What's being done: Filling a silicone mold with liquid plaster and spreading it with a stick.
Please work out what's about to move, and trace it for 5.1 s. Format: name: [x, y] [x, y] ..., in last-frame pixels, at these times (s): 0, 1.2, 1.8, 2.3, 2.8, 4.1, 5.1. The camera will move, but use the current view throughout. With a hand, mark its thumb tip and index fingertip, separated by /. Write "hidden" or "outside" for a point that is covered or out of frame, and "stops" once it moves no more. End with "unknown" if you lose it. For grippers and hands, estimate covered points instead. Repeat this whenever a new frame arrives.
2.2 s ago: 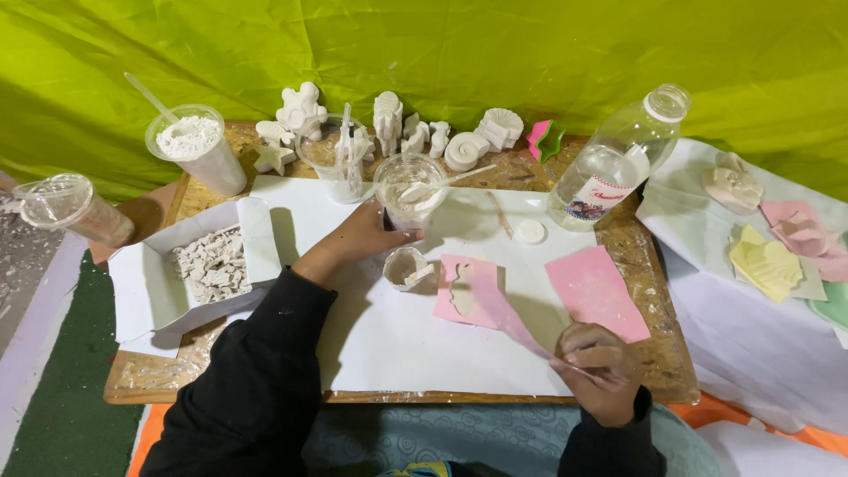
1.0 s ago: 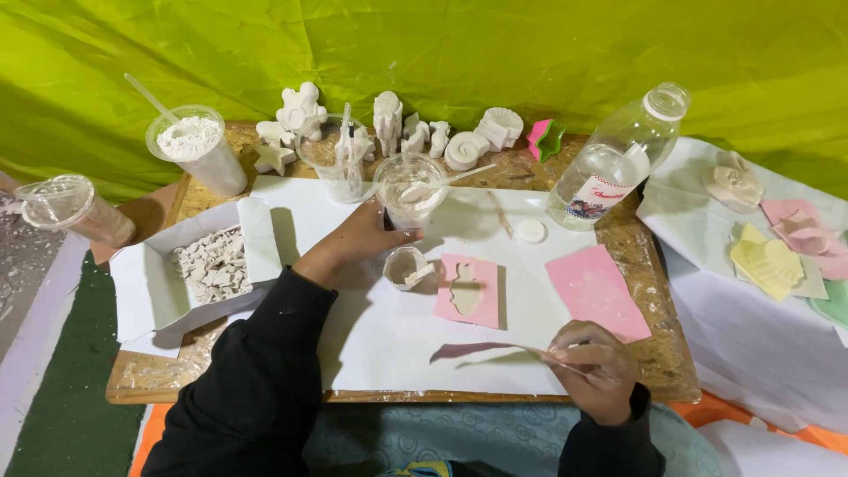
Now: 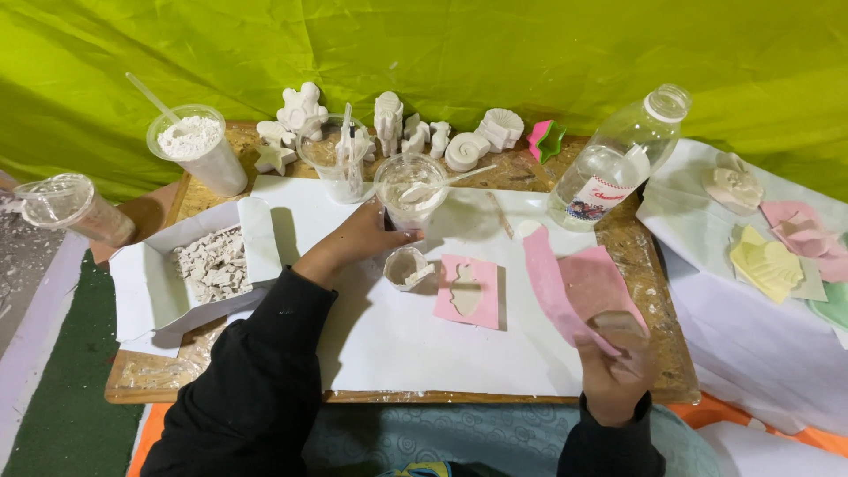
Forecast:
pink paper sheet: [556, 298] [516, 351] [545, 299] [518, 352] [535, 340] [515, 308] [518, 362]
right hand: [578, 330]/[593, 336] [556, 372]/[568, 367] [578, 317]/[576, 343] [558, 367]/[567, 359] [569, 344]/[575, 336] [560, 344]/[572, 342] [566, 345]/[566, 351]

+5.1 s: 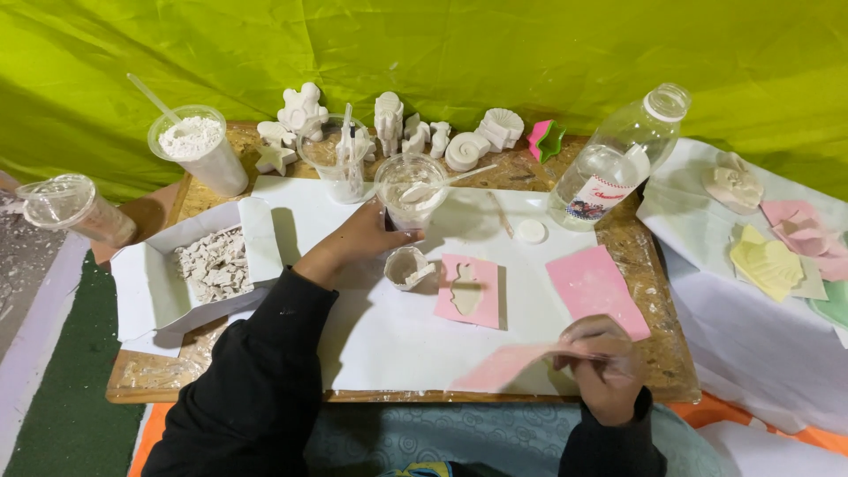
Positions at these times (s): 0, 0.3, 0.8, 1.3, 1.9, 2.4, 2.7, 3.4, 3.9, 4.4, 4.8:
pink paper sheet: [519, 362] [514, 385] [537, 348] [539, 303] [532, 386] [540, 332] [530, 347] [533, 345] [546, 377] [546, 334] [537, 378]
right hand: [568, 345]/[568, 351] [572, 362]/[569, 362] [580, 338]/[581, 338] [591, 324]/[593, 318] [587, 360]/[588, 352] [596, 335]/[592, 325] [596, 335]/[585, 343] [599, 337]/[591, 340] [602, 345]/[600, 344] [605, 331]/[597, 329] [592, 340]/[586, 338]

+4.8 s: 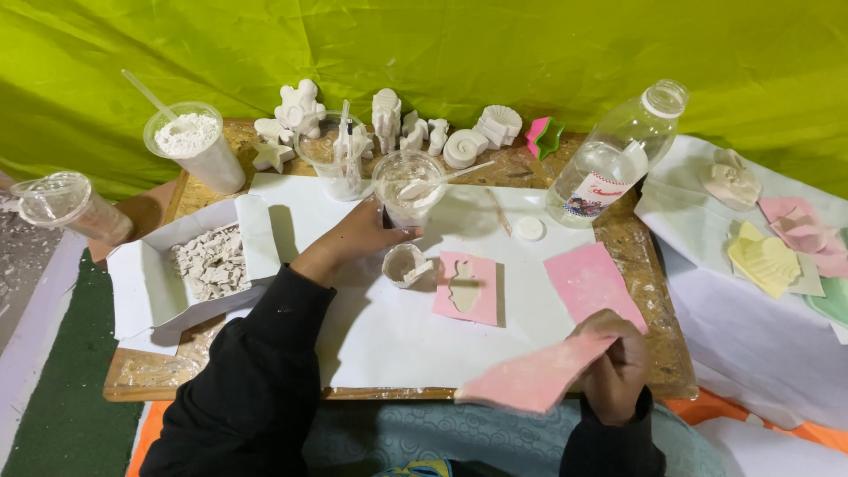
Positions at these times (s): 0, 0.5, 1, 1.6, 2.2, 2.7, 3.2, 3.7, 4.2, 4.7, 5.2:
pink paper sheet: [535, 375] [543, 300] [548, 291] [530, 349] [547, 293] [501, 342] [517, 356] [524, 338] [546, 299] [544, 295] [515, 313]
right hand: [590, 338]/[584, 336] [595, 315]/[599, 315] [586, 321]/[593, 335] [572, 342]/[580, 341] [582, 328]/[580, 344] [555, 365]/[563, 363] [559, 359]/[566, 354] [565, 339]/[575, 339] [594, 320]/[593, 325] [581, 336]/[596, 340] [573, 346]/[585, 343]

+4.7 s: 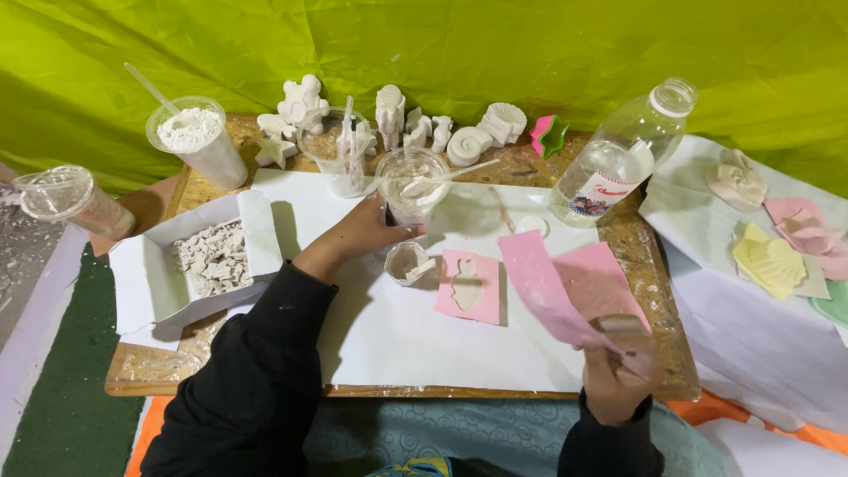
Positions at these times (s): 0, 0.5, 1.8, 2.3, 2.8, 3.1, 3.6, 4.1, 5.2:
pink paper sheet: [549, 294] [519, 312] [517, 321] [535, 349] [544, 306] [523, 357] [552, 305] [547, 293] [536, 328]
right hand: [585, 336]/[601, 340] [578, 346]/[590, 342] [577, 353]/[590, 349] [589, 344]/[584, 341] [595, 334]/[595, 333] [574, 350]/[584, 346] [599, 327]/[595, 323] [588, 338]/[593, 349] [592, 331]/[591, 331]

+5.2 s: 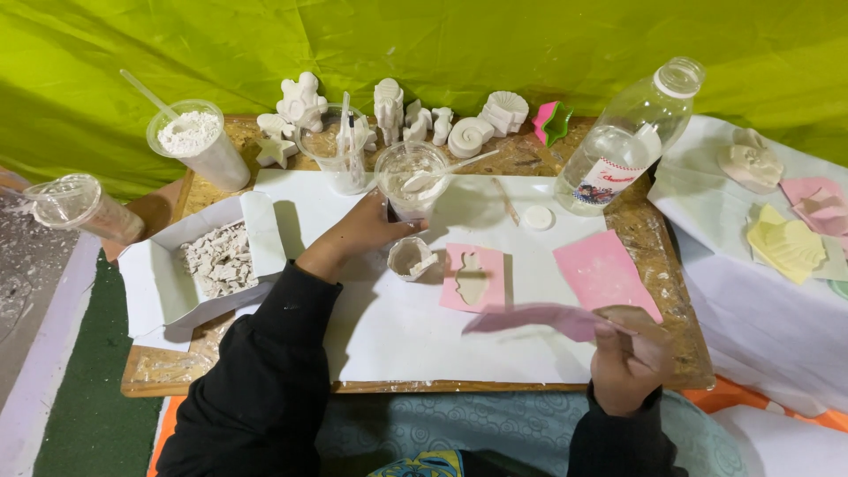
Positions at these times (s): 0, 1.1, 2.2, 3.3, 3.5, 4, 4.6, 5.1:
pink paper sheet: [543, 319] [533, 331] [553, 335] [557, 273] [536, 347] [536, 331] [563, 261] [552, 270]
right hand: [601, 321]/[599, 321] [615, 328]/[615, 316] [623, 309]/[626, 305] [629, 304]/[627, 295] [610, 325]/[599, 315] [606, 320]/[597, 313] [635, 306]/[629, 294] [621, 316]/[618, 307]

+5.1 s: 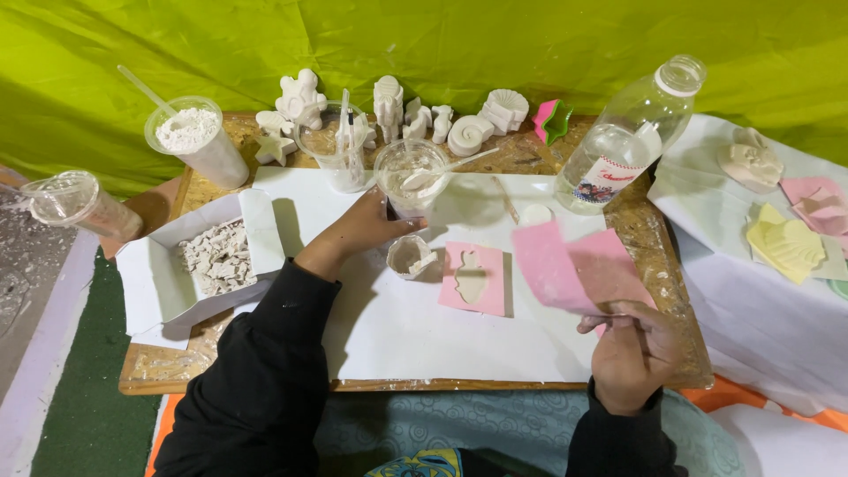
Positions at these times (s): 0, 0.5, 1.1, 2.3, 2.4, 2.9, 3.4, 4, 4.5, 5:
pink paper sheet: [553, 269] [540, 324] [544, 284] [554, 326] [551, 279] [553, 260] [545, 271] [528, 315] [541, 324] [540, 315]

